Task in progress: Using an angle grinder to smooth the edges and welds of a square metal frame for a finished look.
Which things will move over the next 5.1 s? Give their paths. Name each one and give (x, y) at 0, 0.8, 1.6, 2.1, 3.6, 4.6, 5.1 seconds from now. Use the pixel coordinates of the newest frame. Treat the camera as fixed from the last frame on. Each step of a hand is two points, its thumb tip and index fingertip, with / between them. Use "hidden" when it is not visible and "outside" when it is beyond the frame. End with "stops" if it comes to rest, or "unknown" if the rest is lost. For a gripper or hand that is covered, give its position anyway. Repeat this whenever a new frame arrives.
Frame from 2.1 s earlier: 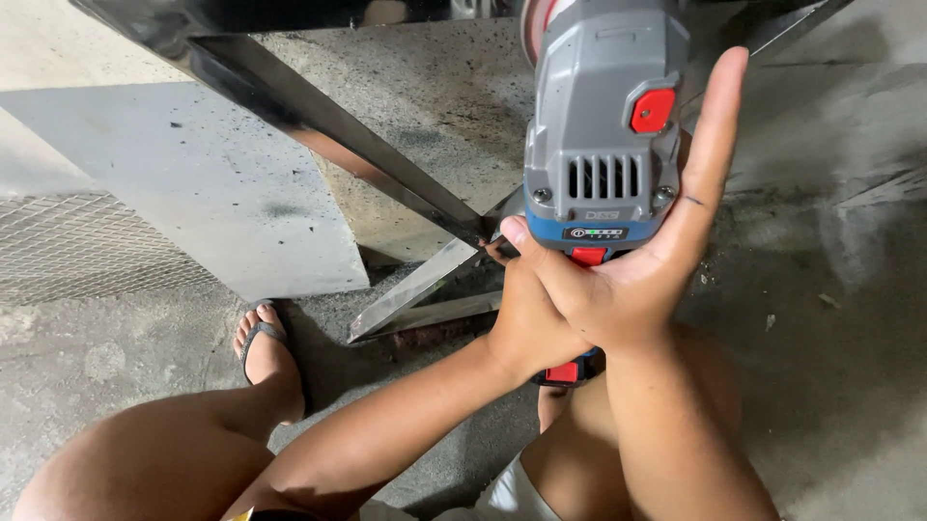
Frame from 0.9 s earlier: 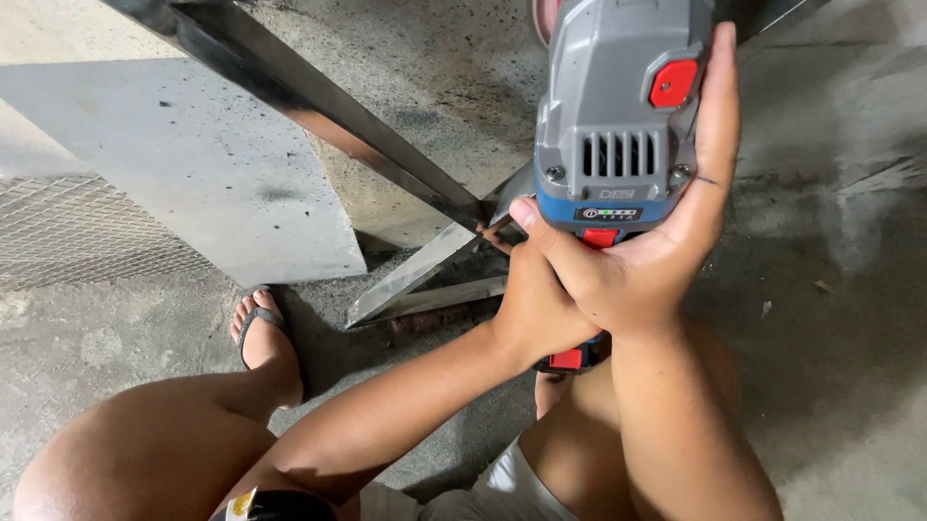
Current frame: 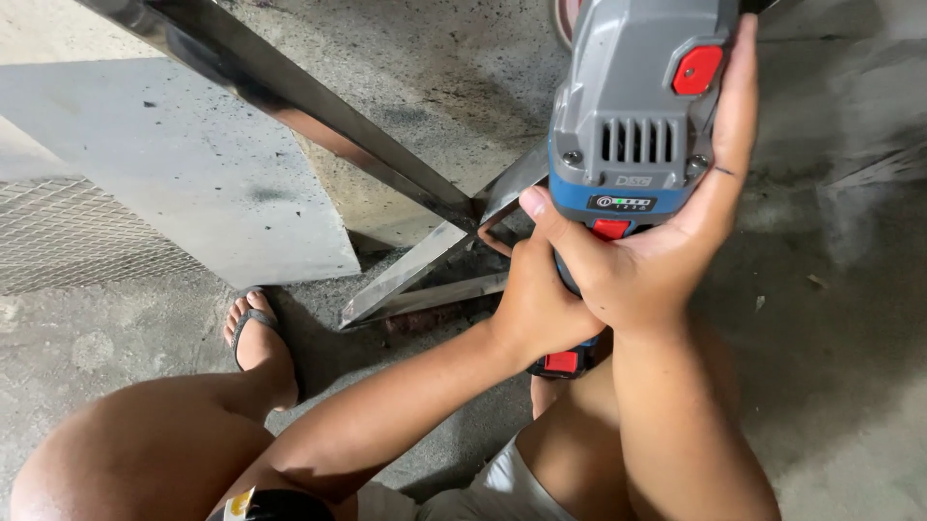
gray and blue cordless angle grinder: (634, 142) (721, 130) (661, 146) (711, 132) (641, 142) (711, 122) (635, 142)
left hand: (618, 271)/(617, 210) (649, 278)/(628, 213) (628, 273)/(621, 198) (638, 276)/(622, 220) (620, 265)/(615, 205) (647, 274)/(629, 210) (622, 262)/(622, 225)
right hand: (532, 189)/(751, 43) (607, 158)/(848, 60) (562, 178)/(778, 55) (600, 157)/(841, 62) (543, 184)/(757, 38) (597, 152)/(852, 46) (543, 180)/(754, 33)

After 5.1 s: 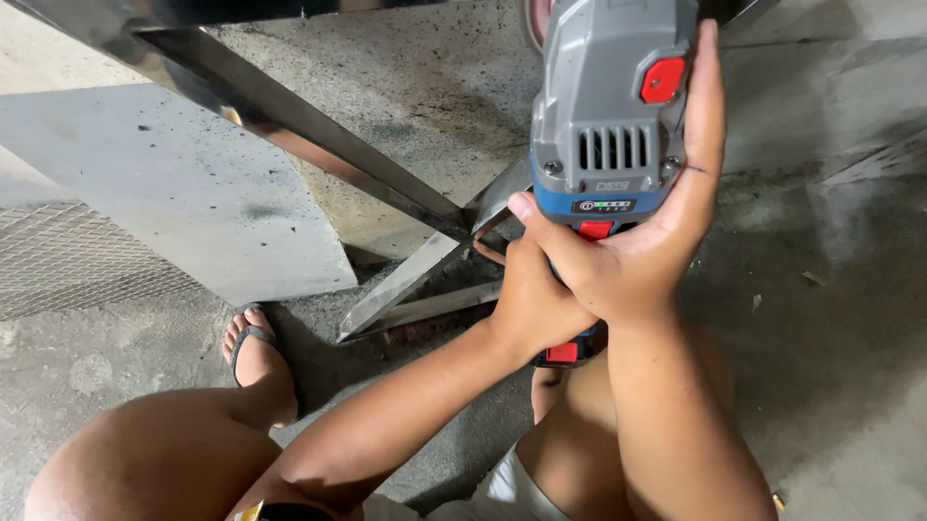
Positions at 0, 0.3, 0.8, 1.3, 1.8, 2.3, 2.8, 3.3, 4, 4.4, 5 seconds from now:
gray and blue cordless angle grinder: (611, 148) (653, 139) (617, 152) (661, 142) (621, 151) (661, 139) (643, 145) (665, 139) (633, 145) (662, 138) (642, 143)
left hand: (607, 265)/(605, 229) (616, 276)/(595, 208) (610, 266)/(605, 213) (622, 280)/(600, 218) (609, 271)/(606, 212) (622, 278)/(602, 215) (618, 277)/(604, 209) (620, 277)/(603, 218) (612, 271)/(597, 200) (617, 277)/(597, 222) (614, 271)/(593, 210)
right hand: (522, 188)/(712, 41) (551, 172)/(760, 57) (526, 189)/(717, 53) (558, 172)/(765, 56) (530, 189)/(720, 58) (558, 167)/(772, 61) (544, 178)/(750, 61) (562, 164)/(776, 60) (535, 181)/(739, 63) (564, 164)/(772, 63) (541, 177)/(745, 64)

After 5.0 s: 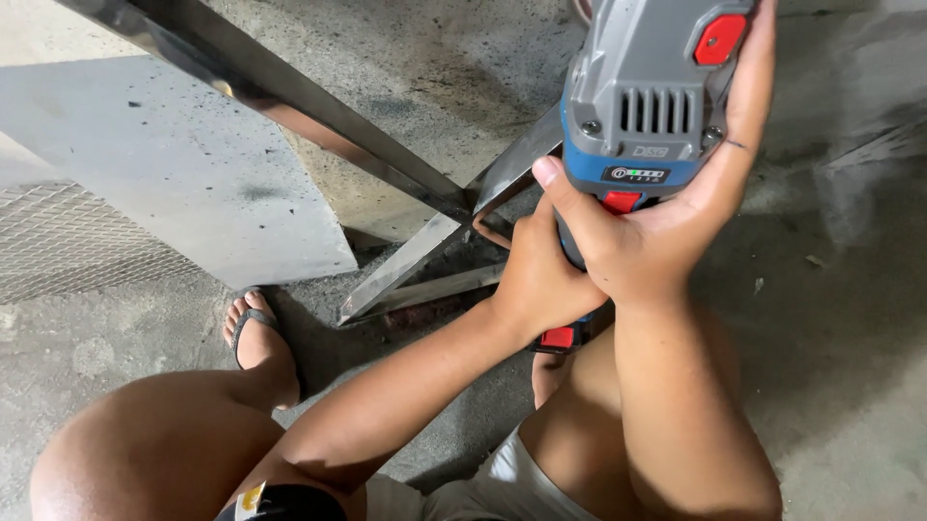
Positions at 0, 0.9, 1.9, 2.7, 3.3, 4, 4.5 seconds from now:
gray and blue cordless angle grinder: (653, 113) (635, 116) (741, 96) (665, 102) (702, 98) (714, 98) (653, 121)
left hand: (620, 250)/(599, 187) (610, 247)/(598, 176) (666, 250)/(651, 179) (629, 245)/(621, 182) (634, 248)/(617, 182) (640, 250)/(624, 187) (623, 248)/(617, 188)
right hand: (547, 150)/(768, 22) (533, 155)/(747, 25) (633, 116)/(897, 12) (564, 128)/(791, 1) (587, 124)/(827, 8) (601, 119)/(837, 11) (553, 152)/(762, 19)

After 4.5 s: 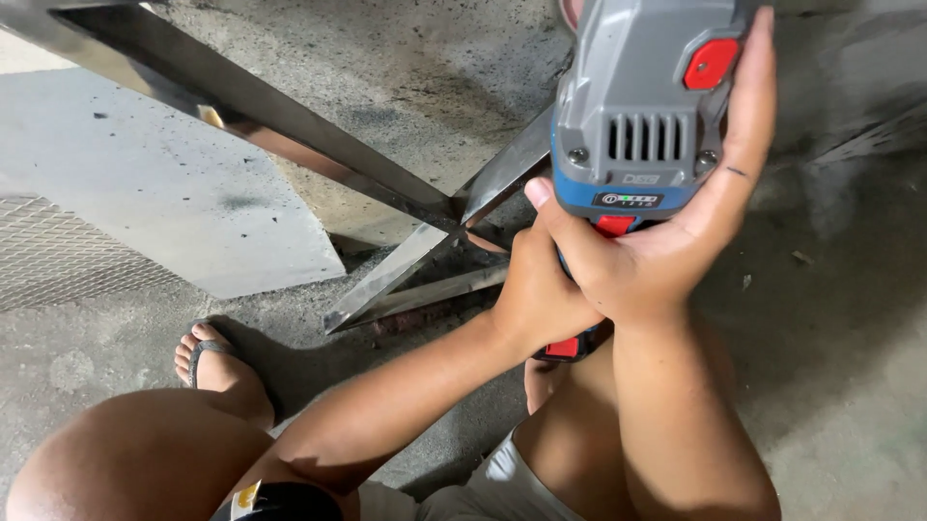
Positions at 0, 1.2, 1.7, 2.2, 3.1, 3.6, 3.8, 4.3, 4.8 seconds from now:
gray and blue cordless angle grinder: (645, 137) (630, 141) (625, 140) (668, 130) (686, 123) (640, 138) (595, 150) (559, 153) (696, 120)
left hand: (615, 263)/(608, 201) (611, 266)/(607, 218) (607, 262)/(603, 224) (623, 271)/(604, 197) (629, 268)/(610, 200) (613, 265)/(608, 202) (607, 260)/(592, 196) (610, 266)/(594, 203) (646, 264)/(631, 203)
right hand: (542, 173)/(761, 39) (535, 175)/(754, 45) (526, 178)/(744, 47) (562, 162)/(797, 52) (576, 155)/(820, 45) (544, 168)/(763, 58) (505, 189)/(710, 50) (487, 193)/(670, 42) (591, 154)/(838, 30)

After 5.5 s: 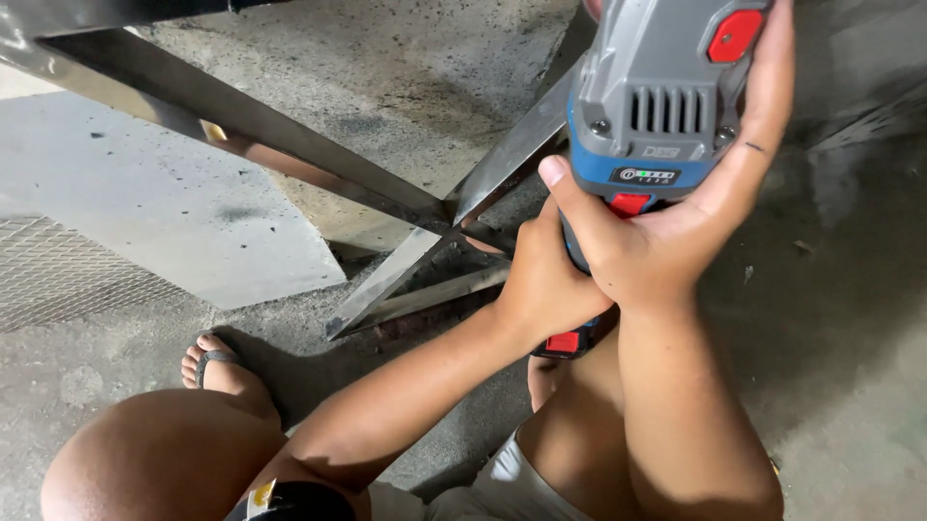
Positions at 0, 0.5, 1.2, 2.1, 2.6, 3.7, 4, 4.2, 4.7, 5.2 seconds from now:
gray and blue cordless angle grinder: (663, 111) (661, 119) (656, 123) (668, 107) (705, 93) (691, 109) (658, 124) (671, 119) (699, 108) (663, 120)
left hand: (627, 258)/(601, 193) (622, 256)/(600, 186) (623, 257)/(613, 200) (633, 246)/(620, 177) (633, 255)/(614, 189) (615, 260)/(605, 184) (615, 252)/(592, 192) (608, 250)/(595, 191) (614, 258)/(605, 185) (616, 255)/(597, 194)
right hand: (558, 149)/(785, 22) (559, 152)/(782, 29) (554, 155)/(773, 33) (557, 147)/(792, 8) (586, 127)/(832, 17) (575, 138)/(809, 42) (552, 153)/(778, 42) (564, 149)/(792, 49) (588, 136)/(811, 48) (554, 154)/(773, 39)

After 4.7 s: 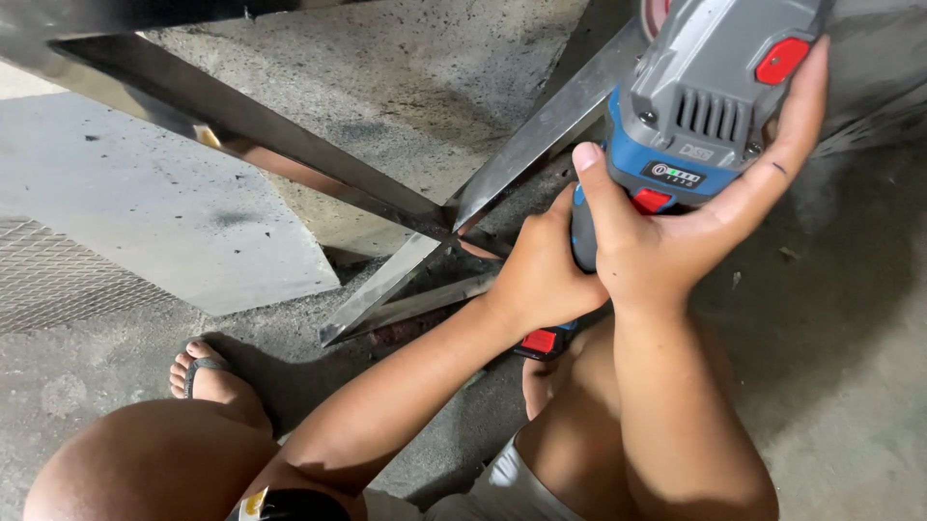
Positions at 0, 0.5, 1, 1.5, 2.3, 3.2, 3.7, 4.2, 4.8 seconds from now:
gray and blue cordless angle grinder: (702, 116) (667, 127) (692, 117) (692, 120) (679, 124) (687, 125) (735, 111) (687, 120) (707, 115)
left hand: (616, 262)/(607, 190) (618, 259)/(598, 199) (616, 264)/(602, 190) (624, 258)/(600, 200) (620, 255)/(601, 196) (629, 260)/(606, 201) (635, 265)/(623, 199) (625, 263)/(608, 198) (626, 265)/(610, 197)
right hand: (595, 142)/(816, 60) (563, 160)/(780, 51) (584, 144)/(804, 63) (587, 151)/(798, 48) (572, 157)/(789, 53) (585, 157)/(799, 56) (622, 133)/(848, 60) (583, 146)/(805, 53) (596, 137)/(822, 57)

